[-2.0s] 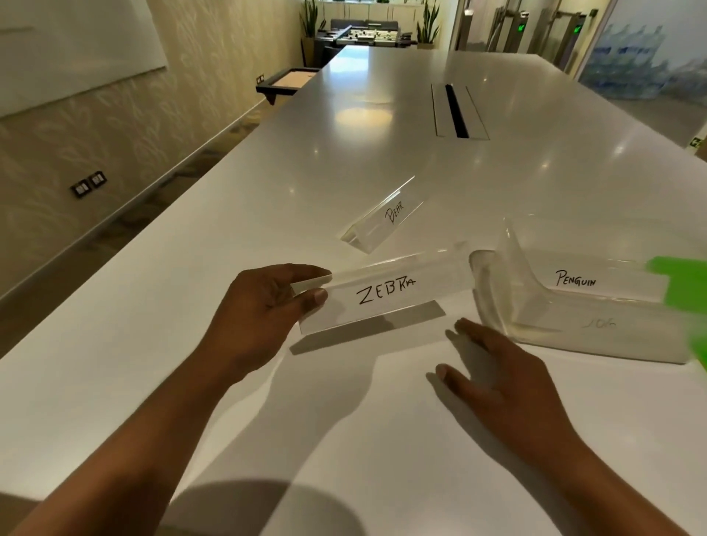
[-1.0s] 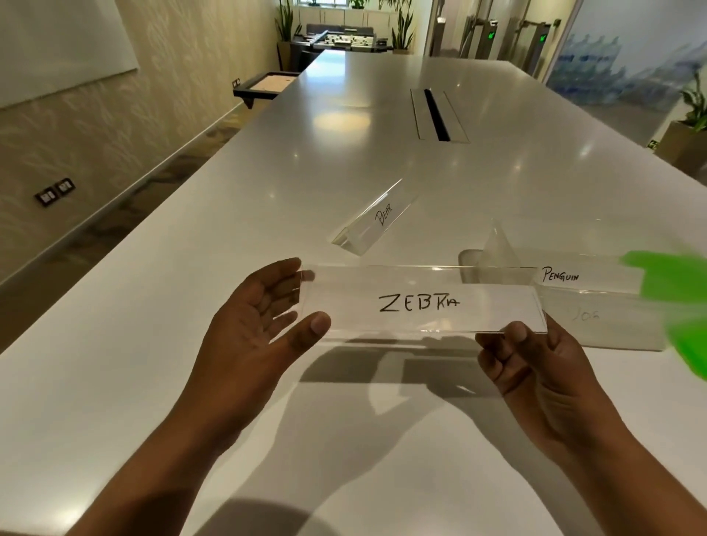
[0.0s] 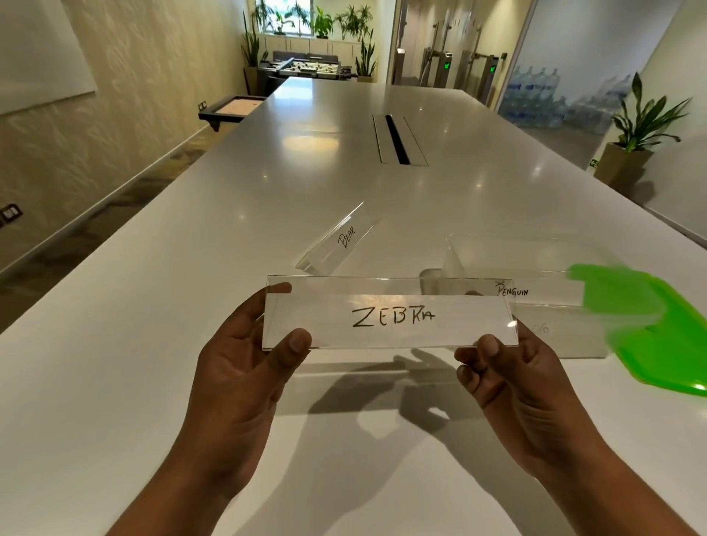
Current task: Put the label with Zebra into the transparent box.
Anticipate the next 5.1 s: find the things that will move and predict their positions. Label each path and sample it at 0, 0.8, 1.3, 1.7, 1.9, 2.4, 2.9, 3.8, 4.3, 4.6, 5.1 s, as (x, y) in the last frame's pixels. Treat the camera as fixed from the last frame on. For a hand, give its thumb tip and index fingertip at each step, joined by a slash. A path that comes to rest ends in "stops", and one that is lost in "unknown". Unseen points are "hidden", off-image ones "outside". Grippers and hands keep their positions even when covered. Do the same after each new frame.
clear label stand marked Zebra: (392, 315) (391, 313) (392, 317) (449, 346) (480, 358) (539, 279) (559, 255) (538, 310) (534, 321) stops
left hand: (310, 339)/(296, 283) (310, 338)/(296, 280) (311, 345)/(296, 280) (387, 388)/(356, 299) (427, 417)/(389, 306) (368, 344)/(350, 295) (358, 366)/(329, 324) stops
right hand: (508, 365)/(492, 328) (503, 362)/(481, 322) (529, 318)/(500, 273) (476, 361)/(484, 277) (462, 417)/(453, 305) (523, 324)/(513, 241) (548, 289)/(543, 235) (524, 308)/(498, 293) (513, 309)/(502, 280) (497, 276)/(489, 232) (415, 386)/(419, 338)

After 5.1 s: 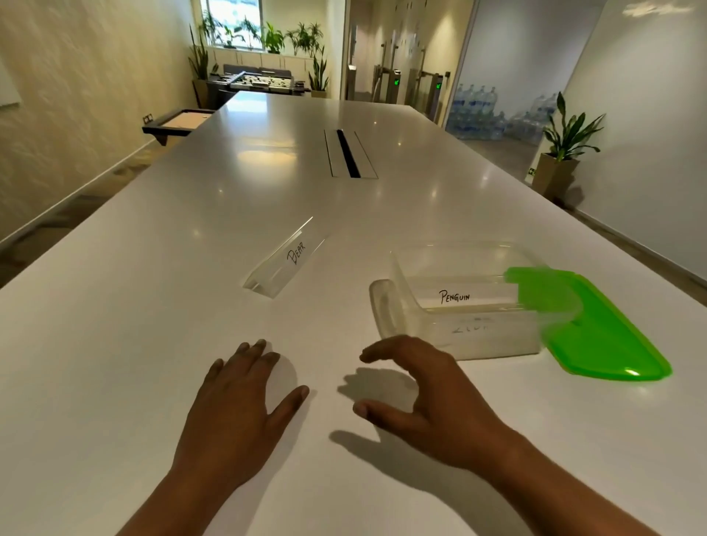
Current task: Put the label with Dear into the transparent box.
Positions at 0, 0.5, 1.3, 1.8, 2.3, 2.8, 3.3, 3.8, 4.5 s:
clear label stand marked Dear: (287, 256) (287, 256) (286, 257) (291, 253) (286, 252) (266, 304) (291, 398) (327, 389) (348, 373)
left hand: (302, 385)/(278, 348) (301, 386)/(276, 345) (263, 284)/(242, 269) (296, 264)/(265, 247) (267, 268)/(260, 253) (219, 321)/(221, 295) (205, 422)/(222, 384) (245, 408)/(240, 353) (267, 443)/(248, 344)
right hand: (356, 403)/(361, 354) (343, 426)/(349, 361) (341, 425)/(347, 378) (340, 423)/(346, 375) (341, 423)/(345, 374) (339, 432)/(343, 366) (363, 428)/(369, 345) (388, 426)/(387, 366) (436, 413)/(412, 354)

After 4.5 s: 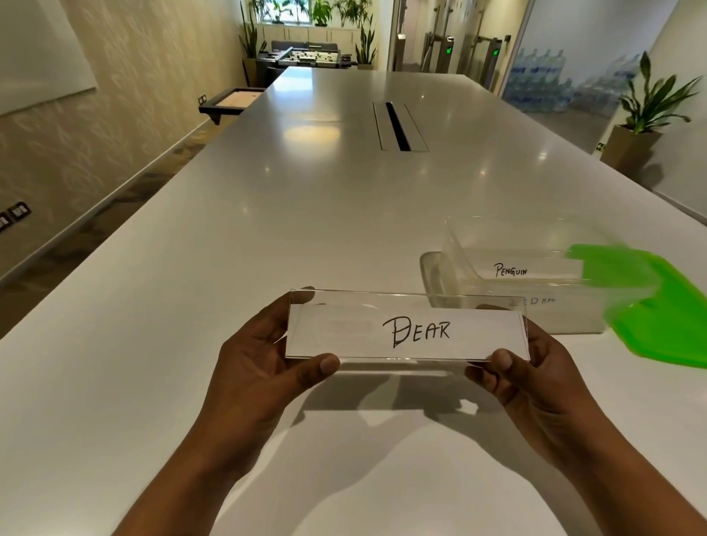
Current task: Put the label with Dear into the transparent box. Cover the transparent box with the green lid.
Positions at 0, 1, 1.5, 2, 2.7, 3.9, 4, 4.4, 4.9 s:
clear label stand marked Dear: (409, 328) (413, 328) (474, 335) (510, 335) (565, 233) (536, 283) (536, 290) stops
left hand: (343, 374)/(319, 293) (345, 375)/(328, 295) (414, 375)/(401, 293) (458, 373)/(429, 272) (360, 336)/(336, 295) (359, 337)/(335, 299) stops
right hand: (503, 365)/(473, 315) (510, 367)/(480, 307) (493, 391)/(482, 303) (509, 377)/(491, 303) (567, 262)/(554, 217) (529, 288)/(518, 271) (526, 286)/(518, 266) (505, 259)/(510, 247) (428, 400)/(425, 336)

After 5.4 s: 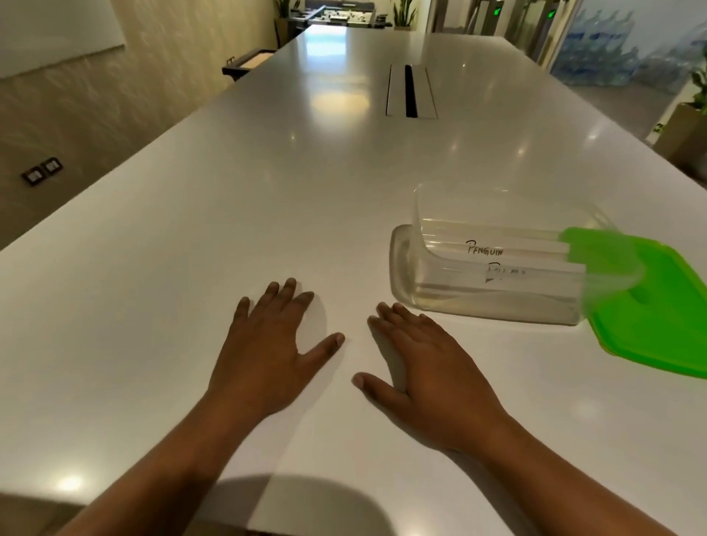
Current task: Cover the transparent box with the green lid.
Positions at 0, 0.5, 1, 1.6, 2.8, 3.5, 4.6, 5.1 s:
green plastic lid: (647, 301) (647, 301) (647, 301) (680, 296) (657, 96) (576, 150) (520, 227) (517, 232)
left hand: (338, 332)/(310, 282) (332, 333)/(306, 283) (361, 295)/(372, 265) (399, 297)/(396, 279) (443, 164)/(412, 112) (397, 130)/(411, 159) (435, 194)/(421, 192) (440, 167)/(423, 198)
right hand: (358, 371)/(369, 307) (354, 375)/(366, 310) (664, 273)/(623, 264) (605, 349)/(618, 335) outside outside (615, 228)/(612, 229) (587, 178)/(584, 209)

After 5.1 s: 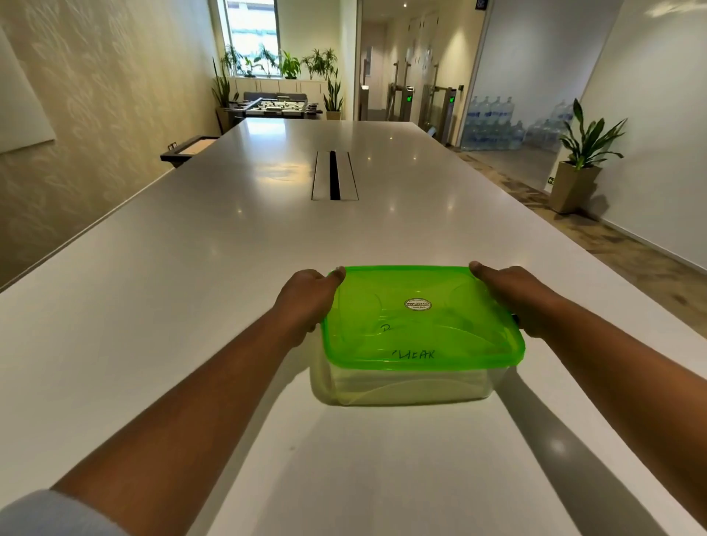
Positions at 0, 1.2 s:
left hand: (342, 263)/(331, 293) (326, 296)/(321, 313)
right hand: (468, 262)/(475, 284) (495, 289)/(497, 319)

